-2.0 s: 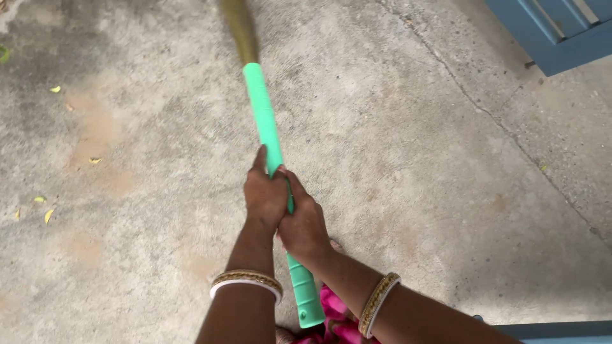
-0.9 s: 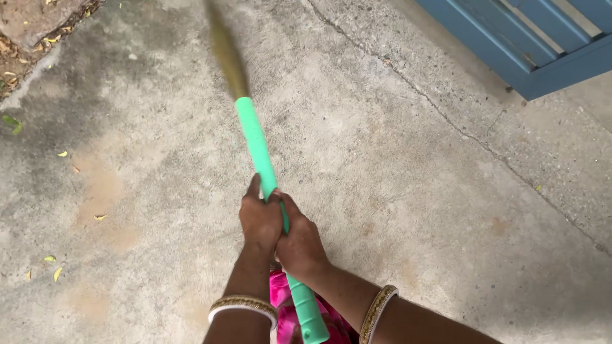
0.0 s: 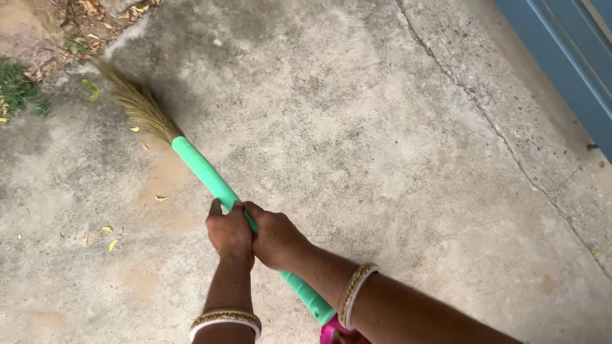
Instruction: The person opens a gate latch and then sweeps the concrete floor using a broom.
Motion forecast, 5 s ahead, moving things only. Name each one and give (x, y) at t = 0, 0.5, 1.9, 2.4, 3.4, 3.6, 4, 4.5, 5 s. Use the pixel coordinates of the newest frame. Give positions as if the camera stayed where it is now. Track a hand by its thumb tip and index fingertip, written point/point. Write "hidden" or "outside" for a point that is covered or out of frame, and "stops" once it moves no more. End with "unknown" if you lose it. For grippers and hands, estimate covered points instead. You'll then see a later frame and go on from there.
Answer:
left hand: (239, 202)/(218, 201) (296, 164)/(280, 148) (244, 134)/(226, 137) (201, 129)/(185, 133) (221, 120)/(218, 142) (254, 120)/(250, 145) (247, 74)/(242, 94) (225, 29)/(208, 51) (304, 150)/(298, 171)
right hand: (248, 237)/(242, 201) (281, 190)/(292, 165) (254, 148)/(242, 126) (212, 155)/(205, 122) (252, 98)/(217, 105) (281, 88)/(250, 102) (269, 44)/(248, 51) (257, 28)/(235, 23) (342, 122)/(321, 129)

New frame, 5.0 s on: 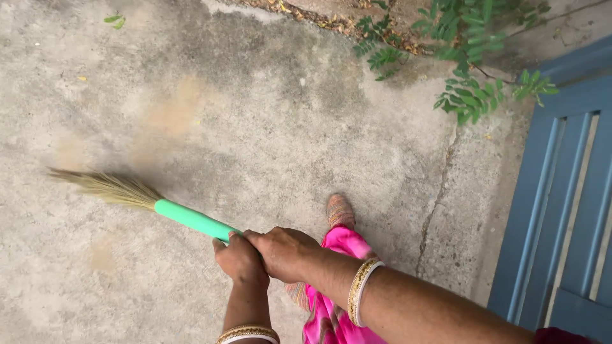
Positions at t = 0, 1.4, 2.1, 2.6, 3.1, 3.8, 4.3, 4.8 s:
left hand: (232, 233)/(219, 237) (298, 214)/(284, 221) (306, 138)/(281, 139) (248, 224)/(239, 240) (232, 139)/(217, 144) (182, 190)/(176, 201) (255, 84)/(235, 83) (195, 89)/(173, 101)
right hand: (259, 258)/(247, 242) (333, 229)/(318, 215) (338, 167)/(322, 139) (279, 222)/(259, 219) (246, 159)/(238, 143) (195, 194)/(183, 186) (247, 104)/(251, 79) (217, 97)/(202, 77)

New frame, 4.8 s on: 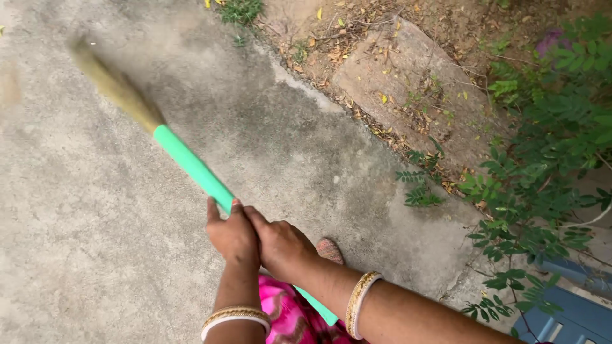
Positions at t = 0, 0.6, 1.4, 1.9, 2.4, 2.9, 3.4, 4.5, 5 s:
left hand: (236, 202)/(209, 199) (247, 164)/(229, 155) (116, 222)/(104, 228) (173, 143)/(165, 126) (71, 190)/(53, 199) (163, 96)/(147, 93) (112, 87)/(90, 90) (34, 61)/(24, 57) outside
right hand: (255, 240)/(247, 204) (242, 200)/(252, 176) (116, 240)/(113, 231) (165, 159)/(165, 164) (83, 216)/(79, 196) (151, 116)/(163, 109) (123, 116)/(123, 91) (12, 96)/(31, 60) outside

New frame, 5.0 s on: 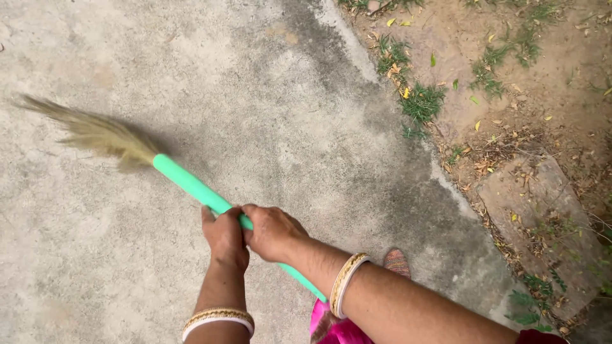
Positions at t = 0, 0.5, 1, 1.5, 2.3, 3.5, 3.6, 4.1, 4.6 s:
left hand: (238, 209)/(205, 208) (277, 150)/(255, 134) (204, 157)/(178, 161) (290, 70)/(267, 60) (307, 104)/(286, 91) (152, 96)/(130, 97) (168, 79)/(149, 76) (115, 79)/(89, 78) (140, 19)/(122, 26)
right hand: (240, 229)/(240, 211) (270, 177)/(279, 152) (223, 171)/(208, 151) (298, 82)/(295, 77) (313, 116)/(314, 102) (149, 104)/(148, 92) (168, 95)/(173, 85) (118, 101)/(117, 70) (148, 27)/(149, 11)

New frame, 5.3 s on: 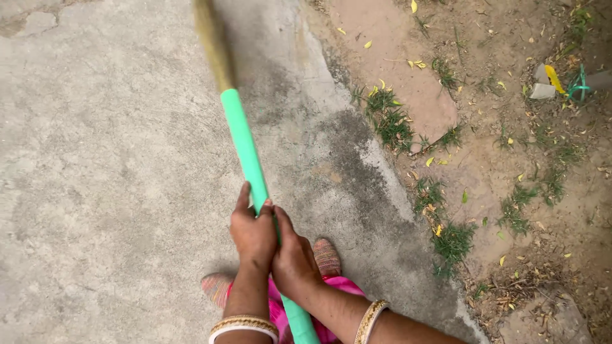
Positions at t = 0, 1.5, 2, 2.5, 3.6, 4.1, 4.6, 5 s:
left hand: (269, 203)/(243, 184) (32, 272)/(25, 274) (94, 182)/(77, 174) (58, 151)/(48, 157) (204, 13)/(187, 13) (302, 23)/(295, 8) outside outside
right hand: (268, 236)/(277, 205) (37, 290)/(37, 264) (87, 218)/(97, 189) (47, 171)/(62, 151) (214, 31)/(216, 18) (284, 21)/(293, 23) outside outside

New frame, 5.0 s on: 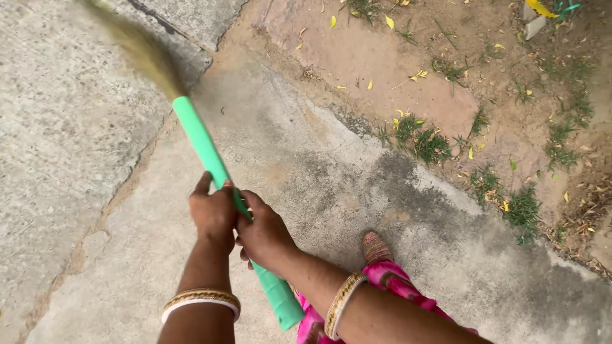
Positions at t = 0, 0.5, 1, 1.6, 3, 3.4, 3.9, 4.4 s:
left hand: (229, 184)/(208, 175) (241, 163)/(217, 151) (318, 103)/(294, 93) (363, 121)/(343, 103) (411, 263)/(399, 234) (432, 288)/(418, 257) outside/(454, 318) outside
right hand: (238, 217)/(238, 193) (252, 196)/(246, 164) (338, 119)/(329, 110) (368, 158)/(366, 129) (413, 303)/(426, 282) (436, 328)/(450, 307) outside outside

